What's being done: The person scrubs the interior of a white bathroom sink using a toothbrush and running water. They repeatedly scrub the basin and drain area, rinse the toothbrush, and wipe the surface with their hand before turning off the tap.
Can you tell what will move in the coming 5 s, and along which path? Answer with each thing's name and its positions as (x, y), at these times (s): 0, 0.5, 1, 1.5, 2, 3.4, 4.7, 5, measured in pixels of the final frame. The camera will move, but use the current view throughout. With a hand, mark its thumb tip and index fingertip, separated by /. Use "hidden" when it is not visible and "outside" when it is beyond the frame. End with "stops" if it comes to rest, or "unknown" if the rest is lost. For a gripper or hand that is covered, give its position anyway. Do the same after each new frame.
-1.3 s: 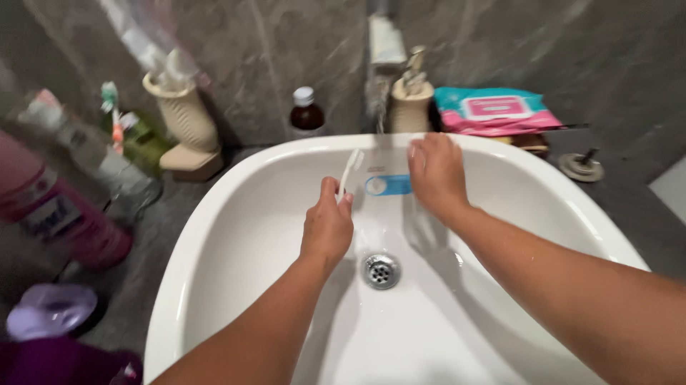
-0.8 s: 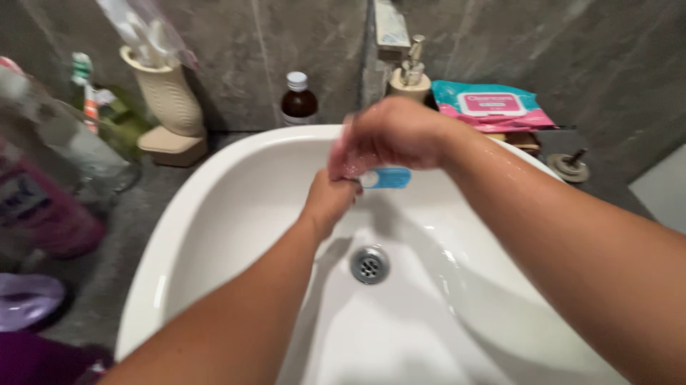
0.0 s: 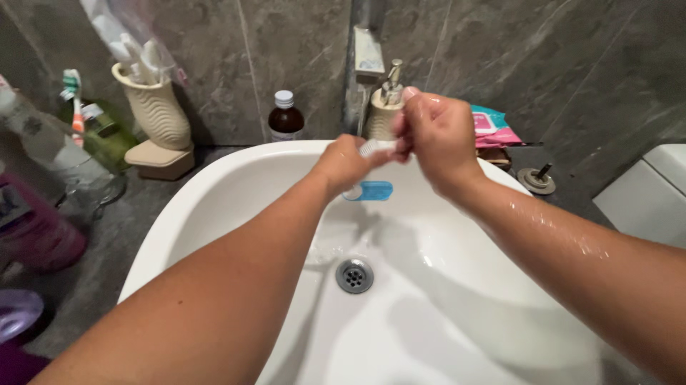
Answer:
white toothbrush: (367, 151) (348, 201) (331, 223) (328, 233) (350, 237) (317, 13) (351, 199) hidden
left hand: (390, 161)/(372, 159) (366, 217)/(350, 208) (349, 229)/(326, 217) (343, 241)/(327, 233) (359, 249)/(348, 236) outside (372, 114)/(368, 125) (357, 136)/(361, 149)
right hand: (404, 79)/(393, 115) (355, 50)/(344, 73) (349, 146)/(348, 163) (367, 224)/(362, 226) outside (338, 118)/(357, 140) (363, 33)/(346, 41) (392, 86)/(369, 93)

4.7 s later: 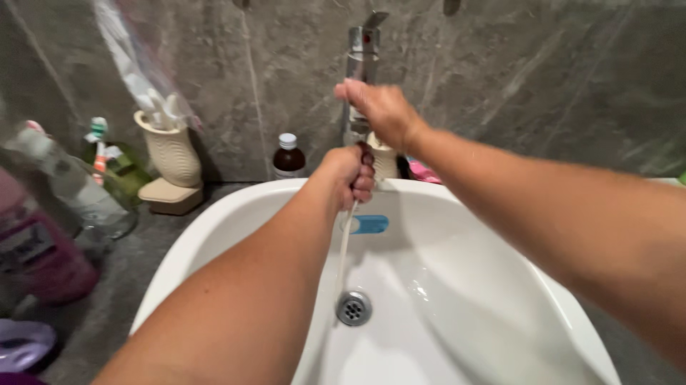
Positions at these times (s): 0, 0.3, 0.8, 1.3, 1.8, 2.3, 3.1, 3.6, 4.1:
chrome faucet lever: (374, 20) (374, 20) (374, 20) (374, 20) (365, 24) (368, 40) stops
left hand: (368, 150)/(364, 159) (355, 169)/(357, 180) (350, 160)/(356, 170) (392, 165)/(388, 178) (369, 178)/(360, 197) (336, 229)/(342, 221) (315, 254)/(329, 223) (354, 312)/(342, 240) (349, 320)/(318, 247)
right hand: (358, 83)/(343, 88) (383, 128)/(363, 133) (351, 129)/(343, 127) (399, 48)/(381, 82) (358, 44)/(374, 43) (374, 265)/(371, 270) (361, 257)/(357, 230) (361, 314)/(351, 252) (359, 310)/(354, 250)

